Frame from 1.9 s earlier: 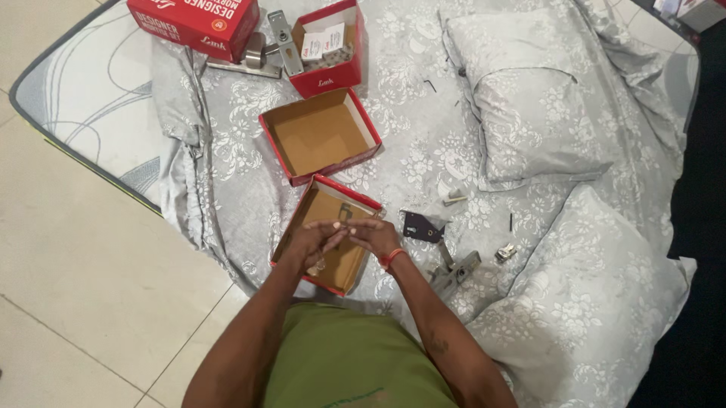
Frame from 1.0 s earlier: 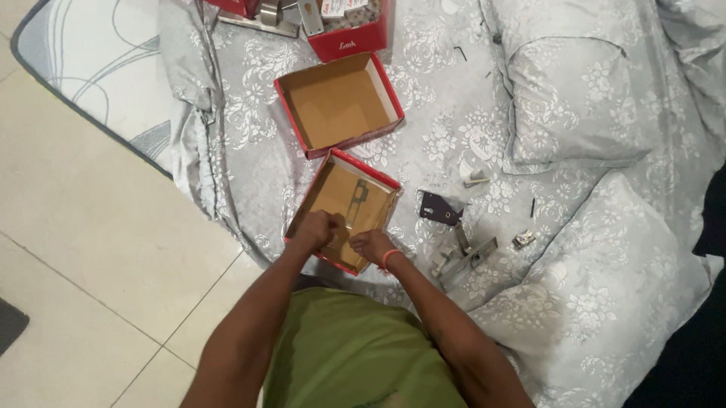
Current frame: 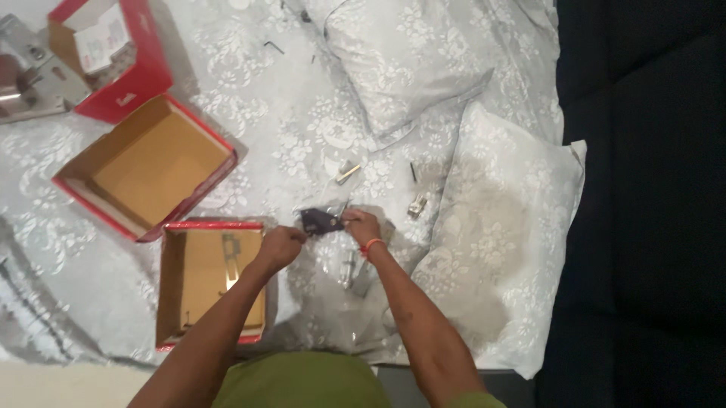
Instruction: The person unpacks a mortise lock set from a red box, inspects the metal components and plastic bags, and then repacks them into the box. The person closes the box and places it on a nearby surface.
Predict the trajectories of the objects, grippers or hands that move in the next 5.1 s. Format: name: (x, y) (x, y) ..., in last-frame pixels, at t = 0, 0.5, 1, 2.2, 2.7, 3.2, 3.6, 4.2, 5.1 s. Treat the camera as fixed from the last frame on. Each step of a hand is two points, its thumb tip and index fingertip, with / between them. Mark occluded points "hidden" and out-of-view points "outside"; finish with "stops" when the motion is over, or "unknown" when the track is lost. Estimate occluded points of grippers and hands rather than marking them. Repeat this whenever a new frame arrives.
long black screw: (413, 172) (414, 170) (402, 173) (344, 179) (318, 188) (273, 226) (223, 282) (238, 317) hidden
left hand: (296, 242)/(305, 238) (300, 238)/(303, 232) (340, 205)/(344, 202) (328, 182)/(335, 184) (306, 195)/(306, 190) (258, 224)/(259, 211) (213, 279)/(219, 269) (231, 324)/(236, 314) (232, 291)/(236, 282)
right hand: (348, 224)/(344, 212) (411, 179)/(420, 167) (403, 183)/(406, 180) (351, 182)/(348, 177) (334, 187)/(327, 182) (293, 228)/(287, 217) (255, 272)/(243, 269) (259, 314)/(253, 312) (296, 244)/(290, 241)

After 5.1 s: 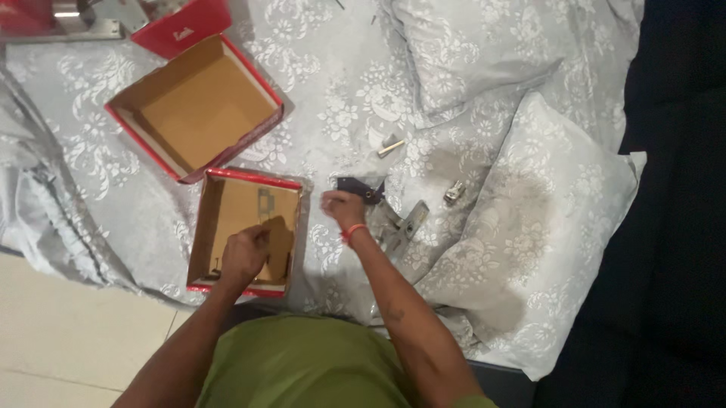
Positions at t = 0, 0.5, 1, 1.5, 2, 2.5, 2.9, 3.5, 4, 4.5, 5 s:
clear plastic bag of keys: (389, 146) (389, 146) (355, 164) (334, 184) (340, 204) (330, 205) (324, 208) (334, 193) (339, 187) (342, 182) (330, 192)
left hand: (264, 234)/(268, 226) (308, 200)/(314, 193) (334, 192)/(314, 156) (345, 200)/(345, 201) (332, 199)/(333, 198) (322, 196)/(326, 192) (314, 199)/(317, 202) (327, 192)/(326, 194) (324, 179)/(336, 170) (335, 176)/(333, 176) (316, 181)/(320, 177)
right hand: (327, 200)/(322, 196) (383, 183)/(392, 177) (376, 160)/(368, 151) (372, 163)/(365, 159) (350, 200)/(349, 193) (341, 202)/(340, 197) (337, 187)/(333, 180) (343, 182)/(338, 173) (361, 178)/(354, 174) (359, 171)/(344, 159) (338, 179)/(336, 174)

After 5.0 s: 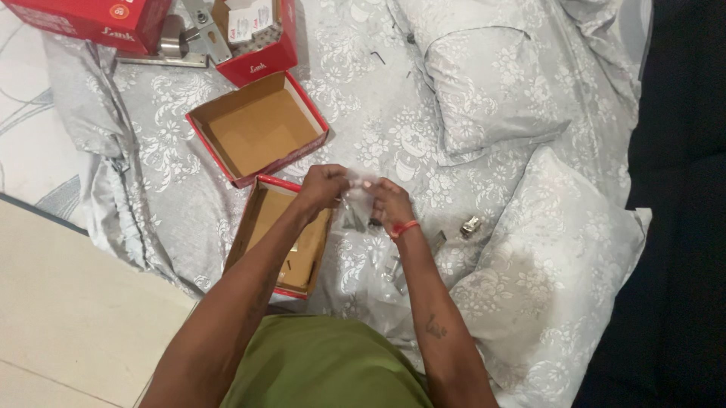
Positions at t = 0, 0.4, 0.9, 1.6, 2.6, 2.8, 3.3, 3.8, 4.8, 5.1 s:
clear plastic bag of keys: (357, 202) (356, 202) (344, 205) (308, 217) (303, 231) (303, 242) stops
left hand: (351, 184)/(354, 182) (343, 183)/(351, 180) (334, 190)/(333, 191) (294, 212)/(297, 200) (284, 224)/(292, 217) (284, 229)/(290, 226) (289, 239)/(290, 234) (292, 238)/(291, 243) (299, 256)/(298, 253) (305, 268)/(305, 261)
right hand: (368, 185)/(367, 182) (366, 189)/(364, 183) (364, 180)/(355, 169) (323, 208)/(309, 200) (315, 228)/(314, 219) (317, 232)/(315, 231) (301, 234)/(298, 230) (306, 254)/(312, 246) (305, 259)/(312, 250) (307, 265)/(314, 240)

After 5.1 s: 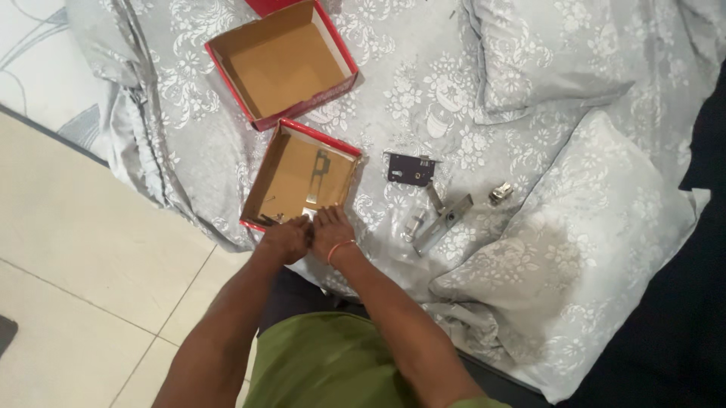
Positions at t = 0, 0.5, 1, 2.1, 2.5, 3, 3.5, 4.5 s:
silver lock cylinder: (500, 193) (500, 193) (500, 193) (500, 212) (474, 218) (377, 208) (344, 215) (305, 200)
left hand: (307, 243)/(308, 235) (323, 228)/(318, 218) (357, 213)/(358, 198) (410, 214)/(406, 214) (425, 212)/(418, 206) (369, 205)/(367, 197) (341, 205)/(341, 200) (304, 210)/(307, 201)
right hand: (309, 240)/(318, 214) (329, 232)/(327, 212) (384, 225)/(388, 198) (477, 215)/(486, 210) (484, 218)/(484, 214) (388, 210)/(383, 202) (356, 217)/(352, 213) (319, 204)/(318, 199)

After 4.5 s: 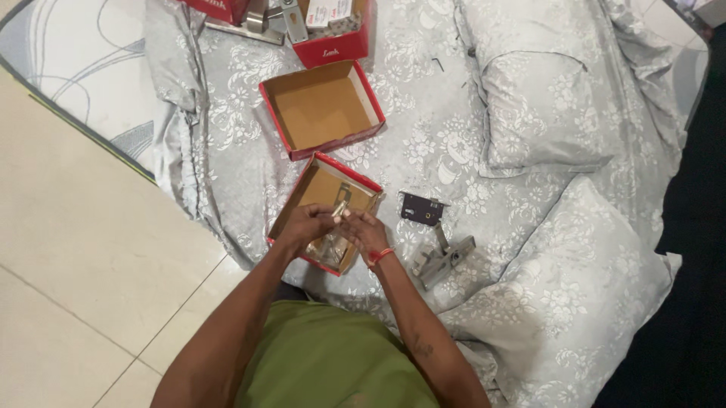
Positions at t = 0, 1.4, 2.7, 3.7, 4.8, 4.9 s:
silver lock cylinder: (339, 211) (333, 215) (329, 216) (326, 220) (320, 257) (317, 255)
left hand: (337, 220)/(339, 213) (329, 223)/(332, 218) (317, 220)/(322, 211) (311, 223)/(319, 216) (314, 240)/(308, 239) (310, 241)/(306, 240)
right hand: (348, 217)/(347, 213) (342, 220)/(338, 205) (341, 218)/(339, 205) (337, 222)/(335, 208) (327, 248)/(322, 246) (328, 249)/(322, 246)

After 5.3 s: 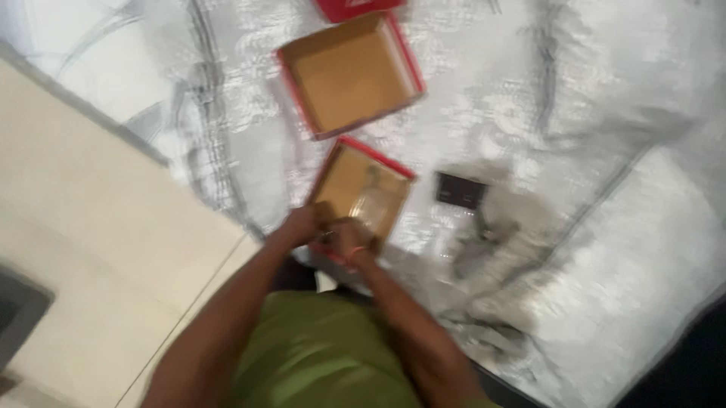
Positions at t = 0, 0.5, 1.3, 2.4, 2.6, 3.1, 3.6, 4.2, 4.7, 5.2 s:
silver lock cylinder: (324, 236) (326, 238) (290, 237) (290, 237) (290, 237) (290, 237) hidden hidden hidden hidden
tiny metal screw: hidden hidden hidden (497, 203) (475, 204) (431, 210) (352, 222) (338, 236) stops
left hand: (318, 229)/(315, 222) (326, 217)/(327, 209) (426, 248)/(431, 237) (497, 187)/(496, 203) (473, 182)/(474, 202) (414, 191)/(426, 210) (347, 224)/(350, 222) (332, 237)/(337, 234) stops
right hand: (328, 232)/(323, 229) (350, 235)/(344, 218) (483, 257)/(492, 251) (500, 206)/(500, 202) (481, 211)/(477, 201) (434, 217)/(433, 209) (357, 225)/(355, 217) (343, 240)/(340, 232) stops

